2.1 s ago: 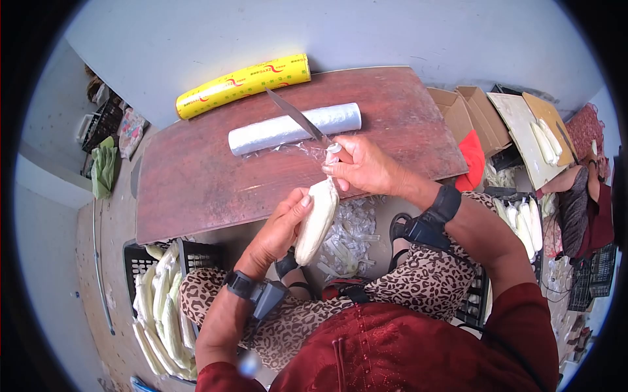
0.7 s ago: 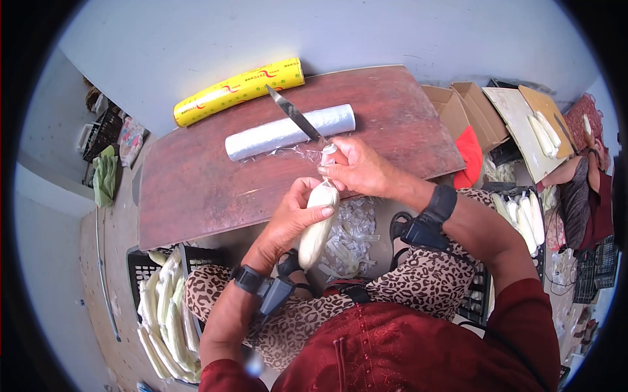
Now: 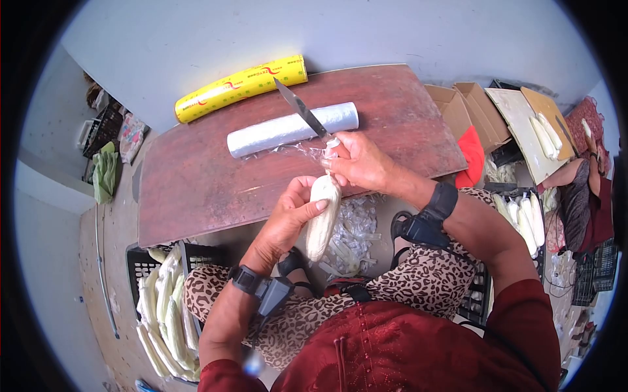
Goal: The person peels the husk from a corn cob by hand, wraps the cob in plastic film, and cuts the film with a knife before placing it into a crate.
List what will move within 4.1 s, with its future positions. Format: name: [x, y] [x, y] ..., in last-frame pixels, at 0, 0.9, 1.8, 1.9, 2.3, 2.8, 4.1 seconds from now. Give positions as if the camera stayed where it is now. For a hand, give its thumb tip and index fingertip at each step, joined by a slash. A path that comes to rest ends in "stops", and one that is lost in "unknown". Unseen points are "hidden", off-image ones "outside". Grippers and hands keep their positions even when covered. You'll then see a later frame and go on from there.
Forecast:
film-wrapped corn cob: [323, 217] [328, 218] [325, 215] [324, 215] [320, 222] [323, 222] [325, 230]
knife with reddish handle: [312, 121] [312, 121] [310, 124] [309, 125] [302, 132] [309, 128] [303, 145]
left hand: [325, 202]/[324, 183] [314, 193]/[326, 181] [319, 193]/[331, 178] [319, 193]/[331, 178] [334, 205]/[328, 192] [336, 204]/[328, 182] [327, 194]/[333, 195]

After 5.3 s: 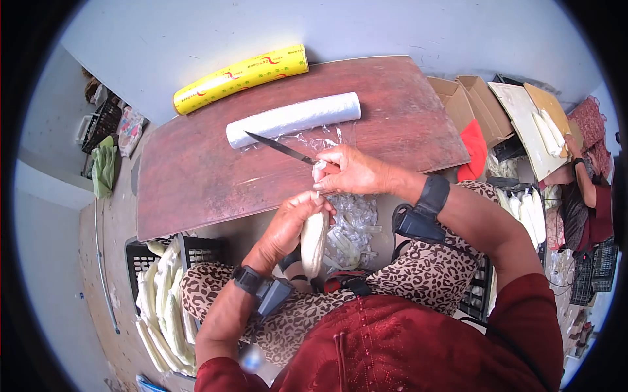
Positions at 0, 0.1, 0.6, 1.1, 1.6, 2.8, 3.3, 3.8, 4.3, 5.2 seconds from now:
film-wrapped corn cob: [314, 240] [312, 240] [303, 238] [311, 237] [324, 230] [317, 236] stops
knife with reddish handle: [294, 154] [297, 145] [297, 144] [303, 145] [307, 145] [287, 177] [292, 172] [311, 190] stops
left hand: [319, 197]/[329, 209] [318, 197]/[327, 207] [318, 197]/[321, 207] [327, 202]/[323, 202] [321, 202]/[330, 194] [316, 197]/[324, 203] stops
right hand: [316, 188]/[321, 182] [316, 181]/[323, 180] [319, 173]/[327, 170] [319, 172]/[327, 167] [320, 168]/[327, 163] [316, 179]/[318, 174] [316, 180]/[320, 171] [333, 202]/[343, 195] [336, 205]/[347, 198] [346, 207]/[342, 197]

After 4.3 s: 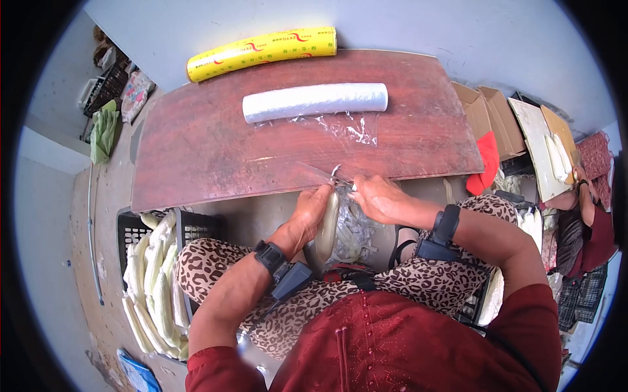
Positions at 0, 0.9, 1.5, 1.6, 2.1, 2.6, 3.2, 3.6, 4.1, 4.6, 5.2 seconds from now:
film-wrapped corn cob: [328, 226] [323, 228] [317, 241] [324, 242] [331, 233] [331, 226] [336, 197] [345, 182] [390, 163] [554, 185] [533, 251]
knife with reddish handle: [332, 177] [326, 177] [351, 186] [341, 163] [325, 153] [327, 153] [317, 112] [310, 116] [361, 96] [561, 141] hidden
left hand: [331, 183]/[338, 193] [327, 183]/[333, 195] [331, 198]/[336, 210] [336, 194]/[343, 212] [331, 170]/[356, 193] [326, 163]/[353, 188] [312, 127]/[350, 148] [304, 114]/[346, 126] [338, 102]/[373, 111] [375, 132]/[381, 144] [377, 152]/[378, 159]
right hand: [353, 196]/[365, 191] [361, 199]/[358, 189] [366, 199]/[370, 194] [359, 194]/[364, 191] [347, 191]/[346, 186] [347, 191]/[351, 191] [341, 156]/[338, 153] [334, 174]/[334, 131] [373, 143]/[382, 102] [554, 169]/[565, 154] [531, 242]/[543, 228]

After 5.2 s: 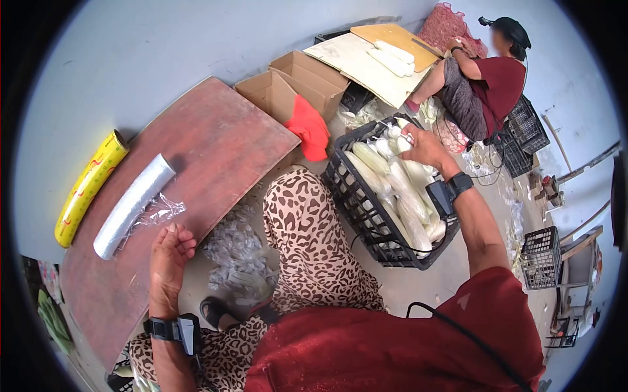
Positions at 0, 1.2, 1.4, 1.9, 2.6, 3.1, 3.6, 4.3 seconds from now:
film-wrapped corn cob: [412, 162] [402, 208] [408, 210] [402, 213] hidden hidden hidden hidden
knife with reddish handle: hidden hidden hidden hidden [86, 151] [135, 186] [78, 230] [78, 230]
left hand: [173, 225]/[180, 228] [178, 231]/[184, 234] [180, 228]/[186, 233] [181, 229]/[187, 234] [161, 262]/[156, 262] [118, 262]/[120, 261] [115, 260]/[116, 263] [104, 252]/[112, 260]
right hand: [402, 157]/[405, 134] [394, 201]/[397, 181] [398, 202]/[400, 182] [390, 202]/[396, 189] [246, 114]/[255, 110] [224, 162]/[228, 153] [188, 186]/[189, 164] [177, 221]/[175, 196]

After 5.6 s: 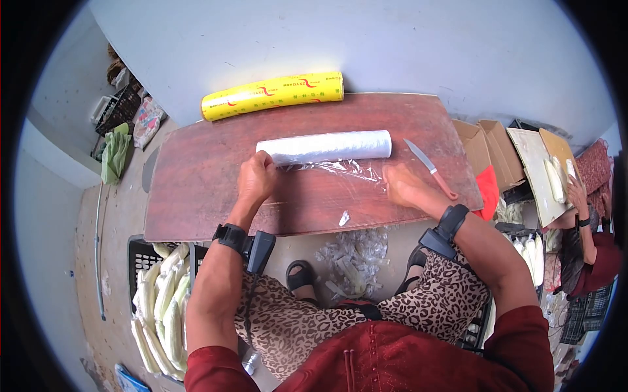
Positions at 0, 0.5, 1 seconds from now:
left hand: [270, 165]/[267, 165] [268, 201]/[268, 200] [267, 206]/[268, 205]

